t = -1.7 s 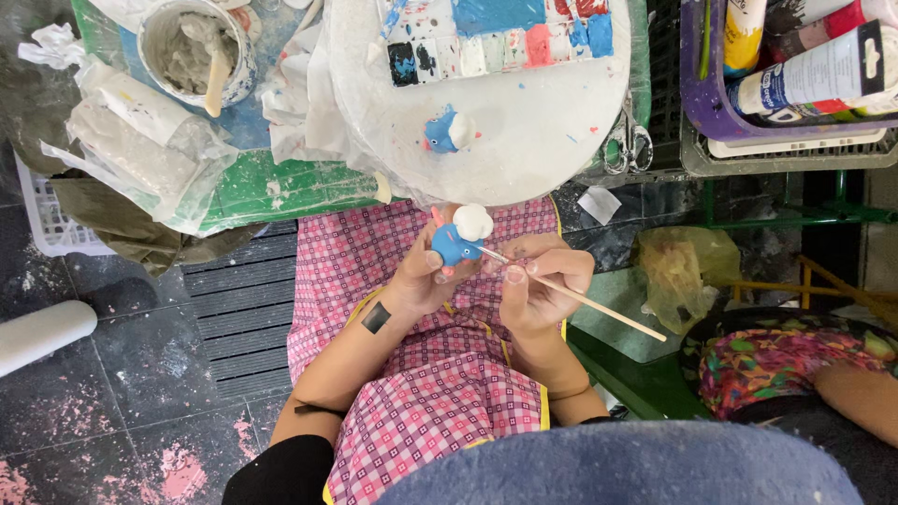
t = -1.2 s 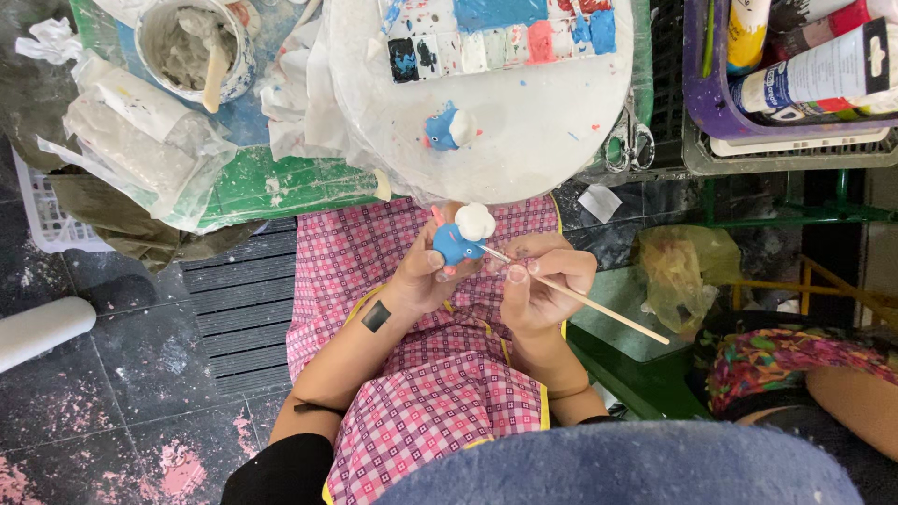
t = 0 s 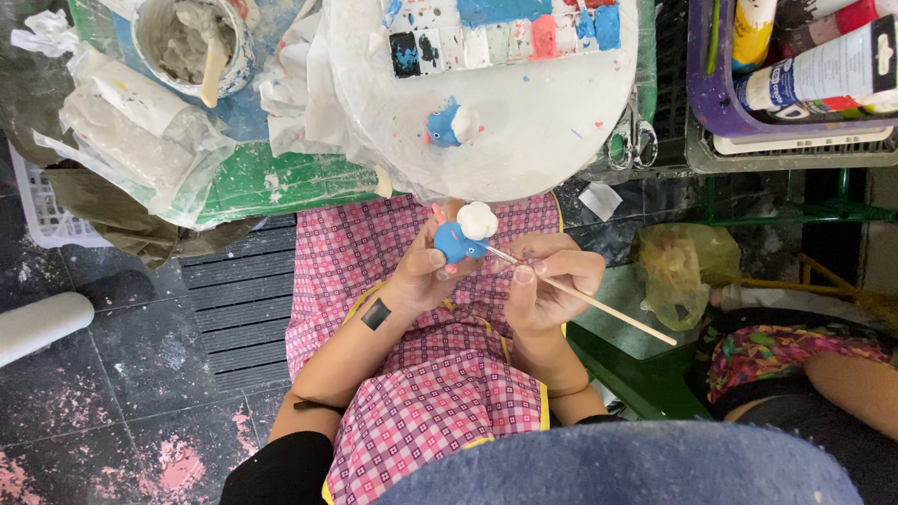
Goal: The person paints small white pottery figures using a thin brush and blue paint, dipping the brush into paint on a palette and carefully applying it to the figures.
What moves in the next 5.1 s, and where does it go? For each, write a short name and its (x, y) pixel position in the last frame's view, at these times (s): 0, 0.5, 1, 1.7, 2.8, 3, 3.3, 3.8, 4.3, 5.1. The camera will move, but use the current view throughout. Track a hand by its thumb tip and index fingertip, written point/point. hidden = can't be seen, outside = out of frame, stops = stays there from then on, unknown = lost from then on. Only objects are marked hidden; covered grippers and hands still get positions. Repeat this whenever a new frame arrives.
blue and white pottery figure: (463, 234) (464, 234) (465, 233) (443, 211) (439, 198) (437, 193) (432, 194) (439, 198) (449, 203) (446, 215)
thin wooden paintbrush: (575, 293) (576, 290) (577, 290) (600, 256) (613, 198) (606, 193) (599, 194) (597, 191) (589, 203) (591, 211)
left hand: (441, 254)/(448, 235) (442, 255)/(449, 233) (443, 254)/(449, 233) (414, 223)/(422, 244) (429, 223)/(420, 207) (430, 224)/(414, 210) (431, 224)/(412, 213) (443, 222)/(412, 212) (450, 227)/(420, 220) (422, 224)/(431, 244)
right hand: (517, 267)/(548, 259) (516, 265)/(549, 259) (514, 264)/(546, 258) (563, 235)/(583, 232) (592, 179)/(594, 170) (588, 177)/(588, 168) (580, 177)/(581, 168) (577, 176)/(579, 168) (568, 190)/(564, 189) (574, 197)/(567, 198)

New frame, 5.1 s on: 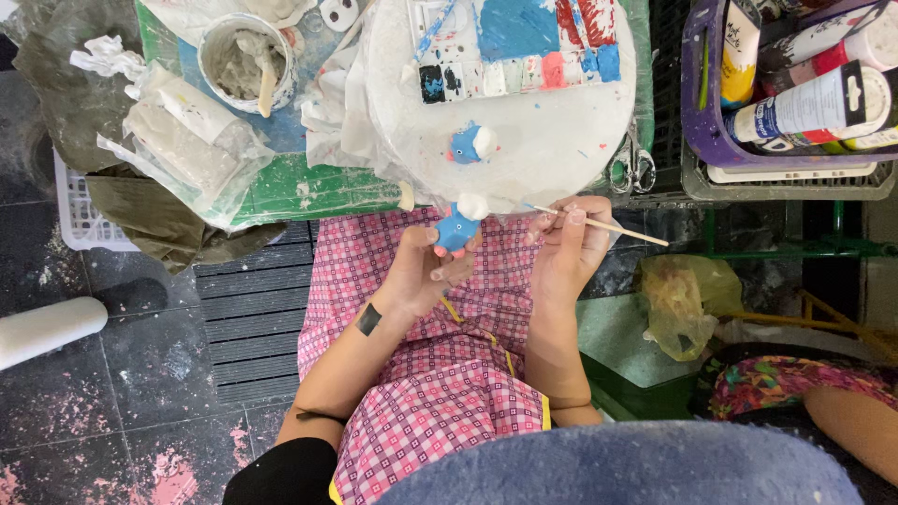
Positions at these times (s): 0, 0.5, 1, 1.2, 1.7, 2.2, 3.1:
blue and white pottery figure: (459, 226) (457, 223) (456, 221) (456, 223) (486, 234) (571, 138) (562, 140)
thin wooden paintbrush: (596, 224) (603, 236) (587, 255) (562, 236) (556, 238) (627, 160) (627, 206)
left hand: (437, 232)/(445, 252) (435, 229)/(435, 251) (433, 227)/(433, 249) (435, 227)/(437, 250) (462, 240)/(494, 226) (465, 268)/(464, 266) (458, 168)/(430, 137)
right hand: (581, 211)/(574, 212) (584, 223)/(577, 219) (534, 237)/(555, 215) (486, 249)/(540, 189) (487, 263)/(533, 183) (559, 156)/(631, 104) (600, 181)/(643, 160)

